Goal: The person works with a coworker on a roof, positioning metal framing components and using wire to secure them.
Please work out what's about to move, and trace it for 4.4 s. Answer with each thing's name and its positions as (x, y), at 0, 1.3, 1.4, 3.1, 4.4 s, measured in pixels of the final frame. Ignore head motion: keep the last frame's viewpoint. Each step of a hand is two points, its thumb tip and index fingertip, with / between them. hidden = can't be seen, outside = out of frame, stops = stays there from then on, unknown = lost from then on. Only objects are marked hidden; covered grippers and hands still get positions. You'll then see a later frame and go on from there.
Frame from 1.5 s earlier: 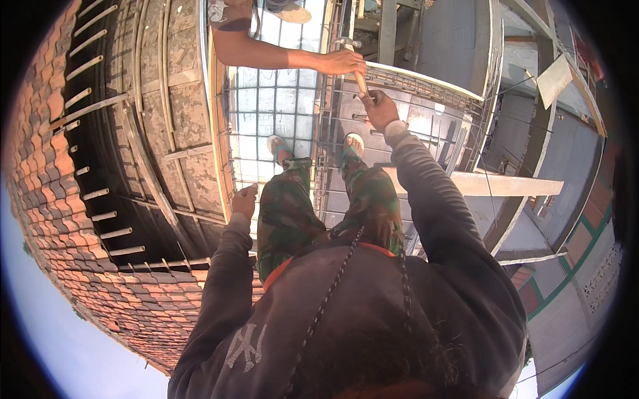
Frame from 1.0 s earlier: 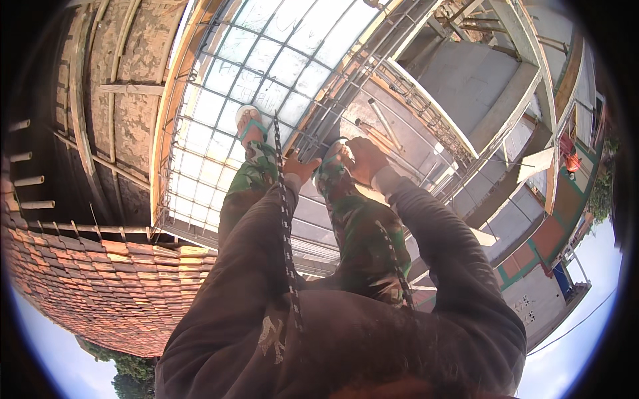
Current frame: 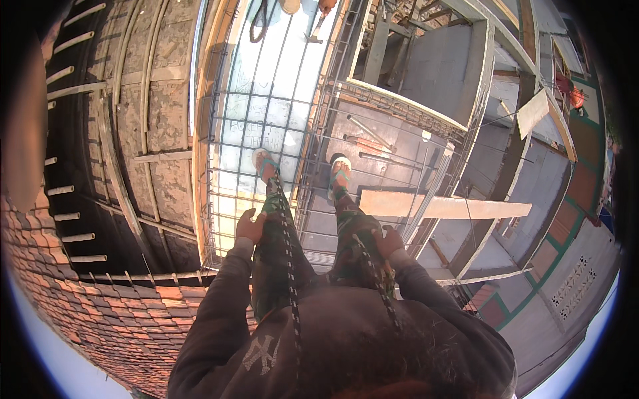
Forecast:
left hand: (263, 214)/(253, 210) (325, 143)/(317, 139) (326, 142)/(317, 137) (317, 144)/(308, 147) (322, 141)/(312, 144)
right hand: (374, 231)/(386, 226) (317, 124)/(318, 120) (318, 124)/(318, 121) (421, 116)/(414, 117) (390, 150)/(395, 146)

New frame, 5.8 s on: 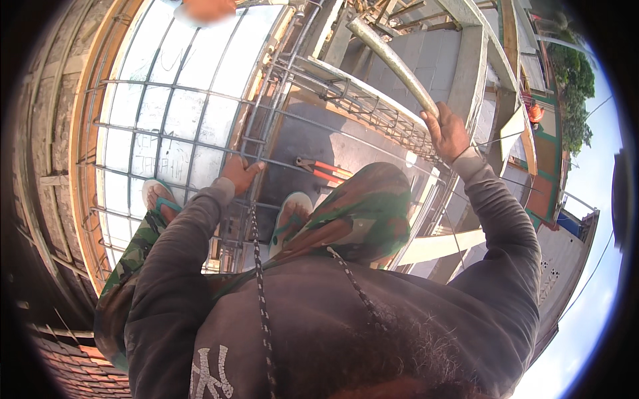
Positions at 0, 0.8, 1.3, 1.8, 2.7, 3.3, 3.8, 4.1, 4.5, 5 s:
short galvanized metal pipe: (401, 72) (398, 73) (403, 73) (378, 74) (361, 87) (347, 111) (370, 122) (317, 152) (306, 134) (320, 133)
left hand: (263, 166)/(244, 170) (259, 164)/(241, 172) (261, 166)/(243, 174) (263, 165)/(241, 179) (265, 164)/(245, 166) (261, 166)/(239, 167) (262, 161)/(236, 163) (256, 164)/(234, 157) (257, 157)/(232, 166) (256, 158)/(229, 155)
right hand: (424, 114)/(436, 119) (423, 113)/(436, 120) (418, 123)/(428, 126) (395, 113)/(403, 118) (375, 126)/(385, 127) (364, 150)/(374, 156) (383, 151)/(391, 155) (327, 189)/(327, 196) (315, 165)/(317, 178) (329, 153)/(324, 165)

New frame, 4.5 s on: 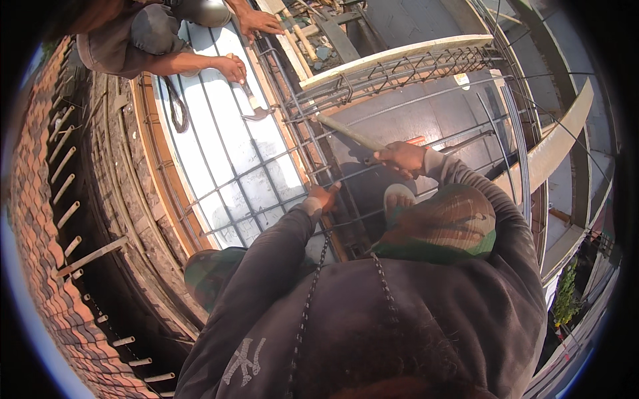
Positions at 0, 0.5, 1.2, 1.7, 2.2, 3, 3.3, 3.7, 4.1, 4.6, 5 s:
short galvanized metal pipe: (357, 137) (372, 127) (457, 152) (479, 166) (482, 157) (492, 150) (491, 152) (493, 153) (487, 157) (464, 161) (464, 161)
left hand: (338, 182)/(327, 201) (339, 183)/(320, 195) (358, 178)/(335, 183) unknown
right hand: (376, 156)/(389, 166) (383, 137)/(391, 150) (419, 187)/(424, 182) (443, 180)/(460, 182) (446, 169)/(458, 171) (458, 153)/(464, 160) (456, 152)/(462, 157) (459, 152)/(465, 158) (471, 156)/(476, 159) (428, 151)/(429, 156) (447, 148)/(444, 149)

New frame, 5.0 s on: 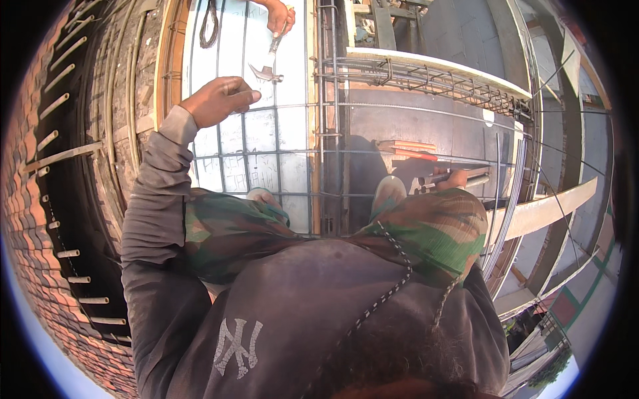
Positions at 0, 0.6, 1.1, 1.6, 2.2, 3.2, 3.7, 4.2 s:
steel rebar bending bar: (449, 176) (488, 220) (308, 192) (390, 32) (379, 29) (348, 26) (364, 34) (389, 44)
left hand: (261, 94)/(249, 102) (176, 262)/(182, 259) (104, 198)/(116, 200) (272, 149)/(282, 163) (370, 56)/(387, 59) (343, 17)/(347, 15) (362, 21)/(362, 19) (389, 31)/(389, 26)
right hand: (451, 169)/(448, 169) (505, 228)/(492, 240) (257, 346)/(296, 326) (412, 29)/(434, 46) (378, 20)/(389, 25) (348, 6)/(359, 7) (368, 13)/(378, 16) (409, 30)/(410, 25)

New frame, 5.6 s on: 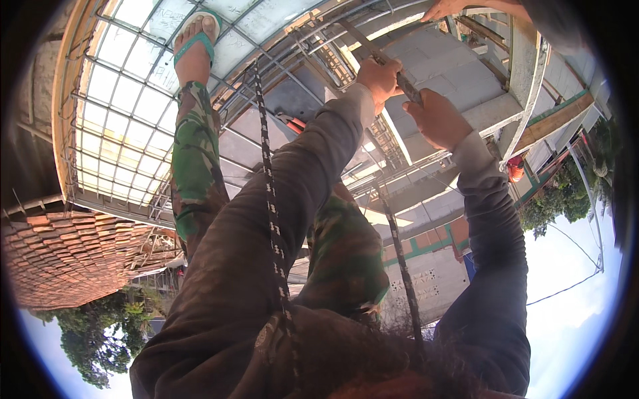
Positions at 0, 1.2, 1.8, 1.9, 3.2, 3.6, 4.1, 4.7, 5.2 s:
steel rebar bending bar: (384, 63) (373, 67) (367, 61) (367, 61) (364, 76) (387, 73) (343, 87) (324, 0) outside
left hand: (402, 62)/(401, 67) (388, 67)/(391, 72) (375, 56)/(382, 61) (375, 57)/(382, 62) (375, 70)/(375, 80) (393, 57)/(397, 70) (307, 23)/(316, 36) unknown
right hand: (409, 106)/(423, 110) (402, 108)/(414, 120) (390, 97)/(401, 100) (391, 99)/(400, 101) (385, 116)/(391, 110) (405, 88)/(410, 101) (384, 162)/(394, 152) outside outside

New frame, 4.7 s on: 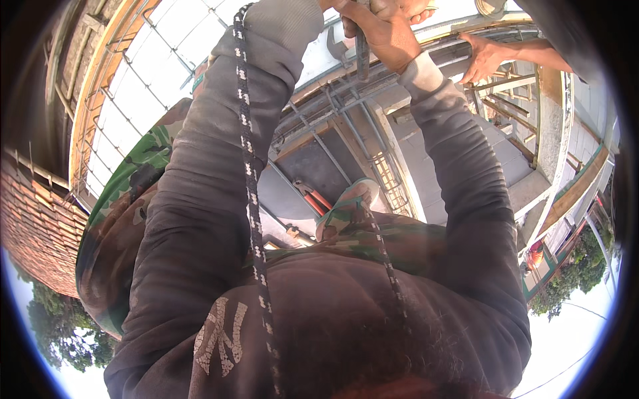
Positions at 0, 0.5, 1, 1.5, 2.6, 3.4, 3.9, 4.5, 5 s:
steel rebar bending bar: (360, 25) (354, 16) (333, 19) (344, 20) (346, 19) (350, 23) (335, 30) (340, 39) (335, 39)
right hand: (340, 2)/(347, 17) outside/(339, 14) outside/(318, 4) outside outside outside outside outside outside

